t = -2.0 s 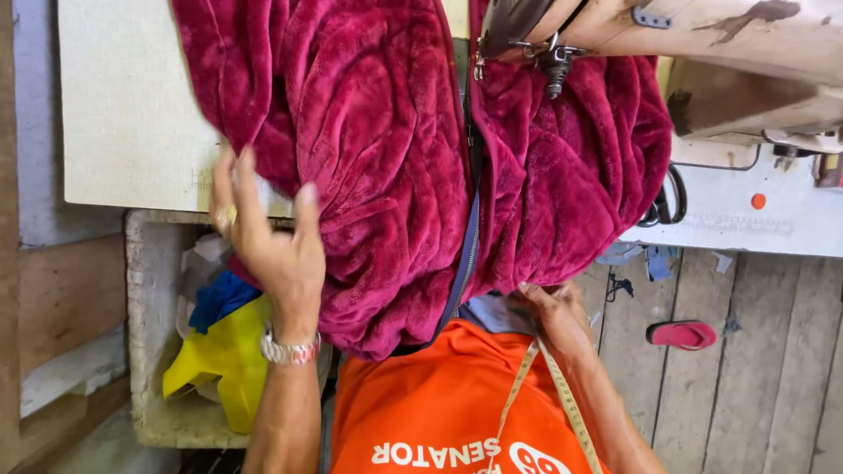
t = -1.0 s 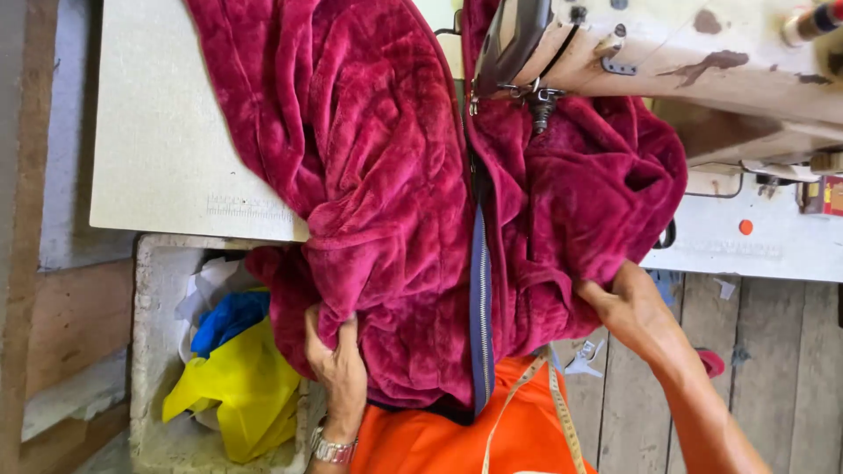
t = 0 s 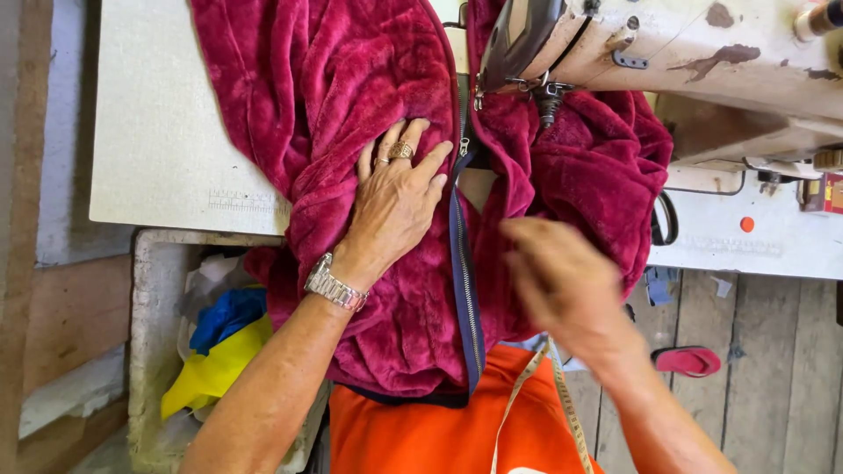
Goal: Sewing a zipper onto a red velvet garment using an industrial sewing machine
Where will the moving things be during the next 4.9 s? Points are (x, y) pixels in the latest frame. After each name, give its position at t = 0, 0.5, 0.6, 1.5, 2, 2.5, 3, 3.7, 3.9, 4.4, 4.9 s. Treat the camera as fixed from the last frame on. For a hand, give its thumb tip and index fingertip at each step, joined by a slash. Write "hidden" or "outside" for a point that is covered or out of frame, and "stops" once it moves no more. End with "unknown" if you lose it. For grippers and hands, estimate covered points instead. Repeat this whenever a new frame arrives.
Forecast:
red velvet garment with zipper: (428, 211) (431, 210) (432, 208) (431, 211) (434, 196) (436, 196) (436, 196) (437, 200) (437, 184) stops
left hand: (443, 180)/(448, 145) (458, 191)/(463, 160) (461, 202)/(466, 176) (465, 224)/(470, 189) (460, 178)/(470, 142) (464, 178)/(473, 161) (461, 175)/(468, 170) (468, 200)/(465, 205) (479, 234)/(473, 241) (475, 185)/(468, 125) (464, 191)/(471, 156)
right hand: (515, 255)/(516, 217) (487, 275)/(477, 253) (486, 245)/(480, 215) (490, 203)/(491, 179) (497, 175)/(494, 172) (495, 178)/(492, 175) (491, 176)/(487, 171) (488, 178)/(484, 174) (489, 177)/(484, 173) (494, 170)/(491, 165) (491, 173)/(486, 172)

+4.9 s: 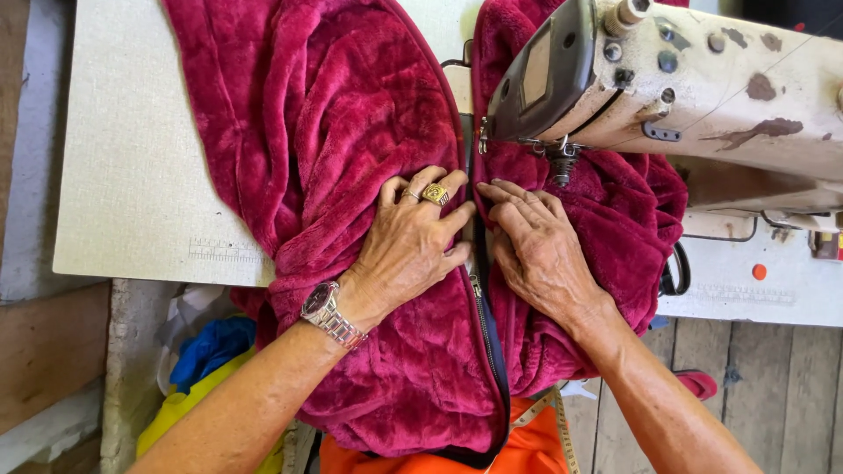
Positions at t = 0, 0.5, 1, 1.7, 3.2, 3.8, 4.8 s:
red velvet garment with zipper: (435, 237) (435, 240) (433, 235) (439, 226) stops
left hand: (466, 242)/(474, 206) (461, 241)/(472, 213) (463, 242)/(471, 214) (457, 199)/(481, 180) (451, 187)/(488, 160) (454, 187)/(485, 165) (450, 241)/(471, 215)
right hand: (496, 228)/(491, 226) (498, 229)/(490, 228) (492, 231)/(485, 228) (510, 205)/(487, 171) (514, 188)/(484, 145) (497, 197)/(480, 161) (485, 222)/(478, 187)

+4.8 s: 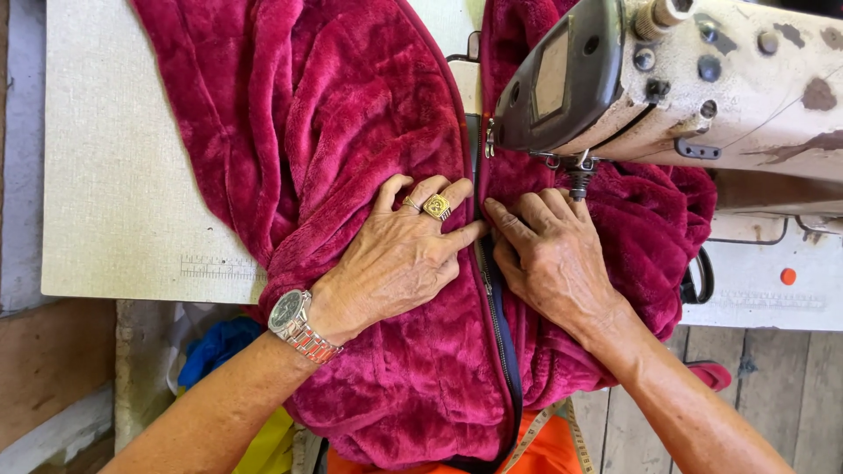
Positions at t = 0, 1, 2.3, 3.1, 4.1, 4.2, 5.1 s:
red velvet garment with zipper: (441, 237) (442, 233) (441, 219) (437, 214) (427, 154) (431, 151) (422, 164)
left hand: (456, 257)/(478, 228) (459, 238)/(491, 202) (462, 214)/(495, 171) (460, 196)/(490, 161) (498, 36)/outside (497, 29)/outside (489, 35)/(487, 45)
right hand: (493, 234)/(486, 198) (522, 217)/(496, 183) (521, 190)/(498, 149) (523, 175)/(506, 141) (528, 49)/(530, 6) (525, 49)/outside (679, 237)/(686, 253)

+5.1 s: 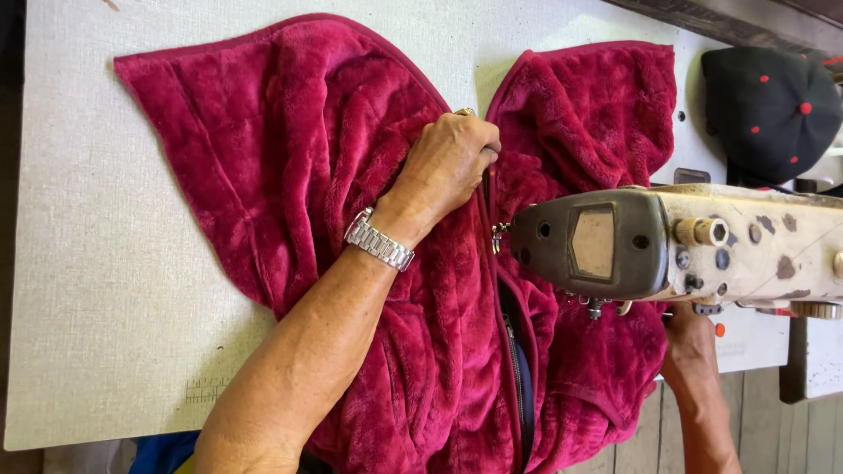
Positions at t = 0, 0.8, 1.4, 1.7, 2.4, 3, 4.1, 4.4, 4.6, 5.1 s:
black-handled tailor's scissors: hidden (713, 369) (612, 272) (569, 230) (548, 207) (569, 181) (550, 195) (554, 187) (547, 175) (548, 167)
left hand: (497, 153)/(495, 160) (483, 161)/(495, 174) (475, 151)/(489, 166) (502, 166)/(494, 167) (503, 172)/(496, 167) (466, 149)/(469, 134) (514, 193)/(513, 183) (521, 198)/(539, 166) (510, 193)/(530, 157) (508, 200)/(534, 129)
right hand: (646, 311)/(651, 324) (700, 389)/(691, 381) (629, 299)/(636, 307) (609, 282)/(624, 289) (589, 258)/(599, 263) (566, 256)/(575, 261) (542, 215)/(558, 222) (533, 198)/(551, 207) (529, 182)/(541, 194) (527, 183)/(534, 178)

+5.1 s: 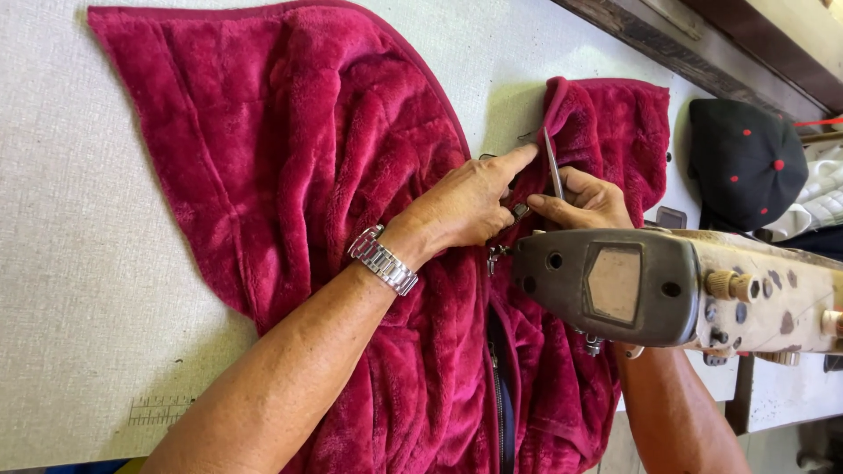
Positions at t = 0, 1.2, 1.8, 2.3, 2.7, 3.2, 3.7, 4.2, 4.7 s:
black-handled tailor's scissors: (557, 187) (551, 188) (556, 193) (547, 216) (538, 225) (540, 223) (548, 220) (716, 390) (676, 390)
left hand: (509, 216)/(543, 146) (525, 190)/(519, 202) (520, 185)/(512, 201) (515, 185)/(511, 201) (517, 186)/(514, 201) (515, 192)/(514, 206) (510, 179)/(508, 187) (474, 195)/(510, 183) (479, 191)/(502, 181)
right hand: (529, 200)/(535, 196) (525, 206)/(531, 196) (522, 208)/(531, 196) (554, 223)/(572, 241) (556, 231)/(566, 241) (563, 244)/(569, 242) (571, 248)/(577, 235) (616, 334)/(627, 322) (661, 352)/(667, 350)

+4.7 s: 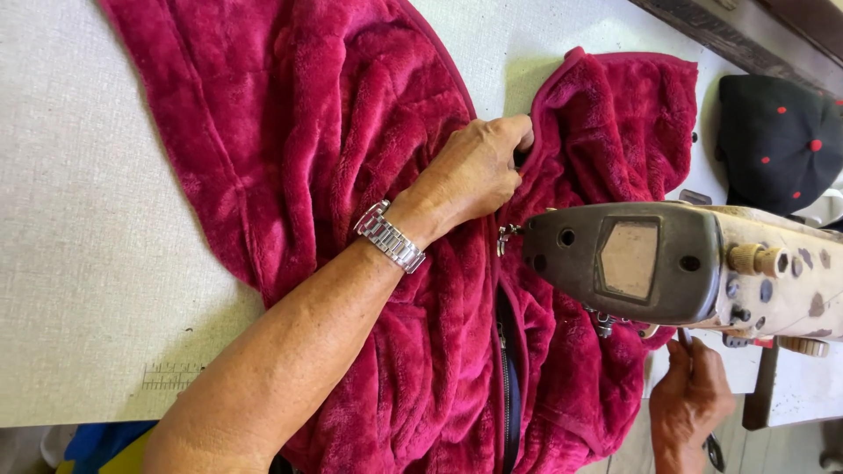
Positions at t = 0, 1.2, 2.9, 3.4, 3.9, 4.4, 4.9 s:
red velvet garment with zipper: (435, 263) (483, 376) (467, 330) (469, 326) (458, 336) (454, 359) (440, 336)
black-handled tailor's scissors: (693, 382) (693, 388) (669, 363) stops
left hand: (491, 171)/(515, 160) (489, 357)/(504, 328) (488, 329)/(519, 302) (491, 325)/(515, 299) (477, 316)/(498, 307) (481, 338)/(481, 323) (478, 328)/(470, 326)
right hand: (678, 342)/(684, 341) (668, 332)/(679, 319) unknown

